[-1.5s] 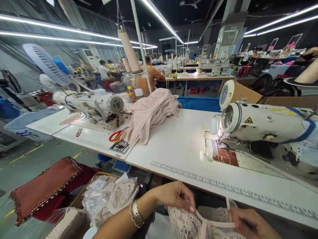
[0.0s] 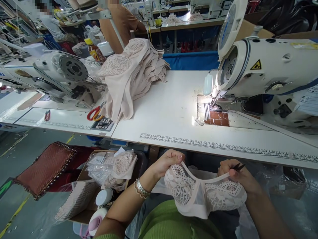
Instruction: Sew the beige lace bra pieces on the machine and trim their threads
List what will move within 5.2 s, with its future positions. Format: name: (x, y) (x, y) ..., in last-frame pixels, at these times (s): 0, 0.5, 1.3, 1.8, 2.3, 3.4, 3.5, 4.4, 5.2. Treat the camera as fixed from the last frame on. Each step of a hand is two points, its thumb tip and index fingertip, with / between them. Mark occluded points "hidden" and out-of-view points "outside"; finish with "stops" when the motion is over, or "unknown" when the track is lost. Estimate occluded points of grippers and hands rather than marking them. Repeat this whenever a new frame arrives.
beige lace bra piece: (201, 193) (189, 191) (208, 175) (203, 168) (200, 165) (204, 174) stops
small black thread snips: (238, 167) (221, 178) (226, 187) (246, 181) (239, 172) (226, 176) (226, 175) (230, 170) (229, 172)
left hand: (185, 157)/(171, 163) (198, 158)/(183, 165) (206, 173)/(208, 173) (186, 157)/(186, 156) (183, 155)/(183, 156) (201, 166)/(198, 173) (201, 166)/(198, 173) (204, 166)/(198, 173) (213, 166)/(207, 173)
right hand: (229, 169)/(233, 179) (212, 192)/(209, 186) (217, 175)/(211, 180) (228, 174)/(228, 177) (224, 164)/(223, 165) (211, 172)/(212, 171) (211, 171)/(214, 173) (215, 164)/(218, 172) (214, 163)/(215, 165)

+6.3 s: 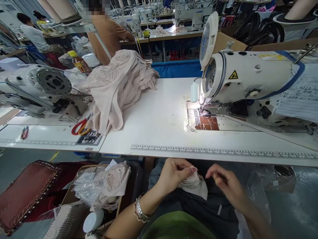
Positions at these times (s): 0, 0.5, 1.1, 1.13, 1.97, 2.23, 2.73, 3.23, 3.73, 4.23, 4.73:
beige lace bra piece: (194, 183) (191, 184) (193, 182) (193, 182) (218, 206) (188, 188) (183, 183) (152, 185) (139, 161) stops
small black thread snips: hidden (207, 190) (209, 187) (209, 187) (292, 212) (267, 199) (232, 182) (208, 170) (182, 156) (178, 151) hidden
left hand: (201, 169)/(197, 173) (201, 171)/(199, 174) (197, 170)/(191, 166) (197, 170)/(191, 166) (188, 203)/(180, 201) (184, 205)/(183, 209) unknown
right hand: (211, 175)/(205, 176) (193, 189)/(200, 194) (195, 178)/(203, 186) (196, 178)/(203, 186) (263, 195)/(256, 199) (202, 199)/(200, 185) (187, 217)/(198, 220) (197, 178)/(197, 180) (172, 154)/(175, 159) (174, 151)/(175, 150) (183, 154)/(172, 151)

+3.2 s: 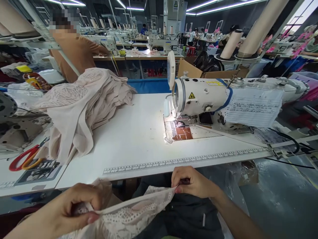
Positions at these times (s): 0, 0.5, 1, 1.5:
beige lace bra piece: (127, 216) (113, 188) (116, 187) (113, 187)
small black thread snips: (184, 181) (160, 172) (157, 166) hidden
right hand: (174, 193)/(176, 194) (150, 172)/(154, 176) (153, 168)/(155, 166) (162, 169)/(151, 168)

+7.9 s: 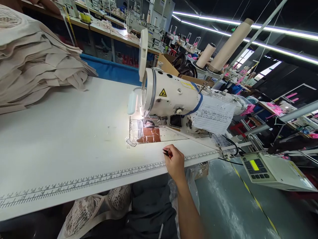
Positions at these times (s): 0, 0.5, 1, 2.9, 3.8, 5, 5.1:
beige lace bra piece: (12, 23) (12, 23) (12, 23) (48, 166) (114, 153) (103, 161) (107, 163)
small black thread snips: (167, 153) (168, 153) (168, 153) hidden (123, 149) (121, 165) (120, 167)
right hand: (166, 152)/(163, 153) (167, 153)/(164, 152) (167, 153)/(164, 152) outside (112, 144)/(120, 159) (107, 167)/(121, 174) (111, 168)/(126, 174)

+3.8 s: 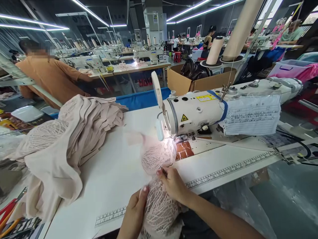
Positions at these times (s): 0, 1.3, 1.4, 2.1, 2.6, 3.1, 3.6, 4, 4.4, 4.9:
beige lace bra piece: (159, 179) (153, 188) (157, 190) (154, 197) (185, 175) (179, 169) (176, 169) stops
small black thread snips: (163, 172) (167, 188) (166, 189) (162, 191) (191, 160) (184, 147) (184, 148) (183, 152) (179, 155) (180, 155)
left hand: (149, 185)/(152, 199) (140, 170)/(143, 180) (143, 167)/(145, 170) (177, 168)/(184, 176) (184, 177)/(186, 163) (177, 159)/(176, 154) (180, 163)/(176, 151) (181, 162)/(177, 150) (180, 164)/(178, 150) (180, 163)/(176, 147)
right hand: (154, 170)/(164, 181) (156, 190)/(169, 197) (159, 190)/(173, 196) (156, 193)/(156, 191) (201, 157)/(199, 165) (179, 146)/(181, 149) (178, 149)/(186, 152) (182, 150)/(180, 151) (182, 151)/(174, 148) (183, 151)/(175, 146)

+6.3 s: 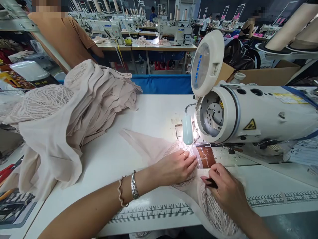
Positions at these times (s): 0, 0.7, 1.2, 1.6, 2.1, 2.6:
beige lace bra piece: (194, 178) (198, 170) (199, 170) (199, 167) (200, 170) (200, 165)
small black thread snips: (210, 182) (205, 162) (208, 161) (212, 165) (217, 171) (210, 161)
right hand: (206, 173)/(210, 179) (212, 161)/(195, 147) (211, 157)/(194, 150) (212, 153)/(195, 150) (222, 166)/(202, 156) (219, 158)/(197, 149)

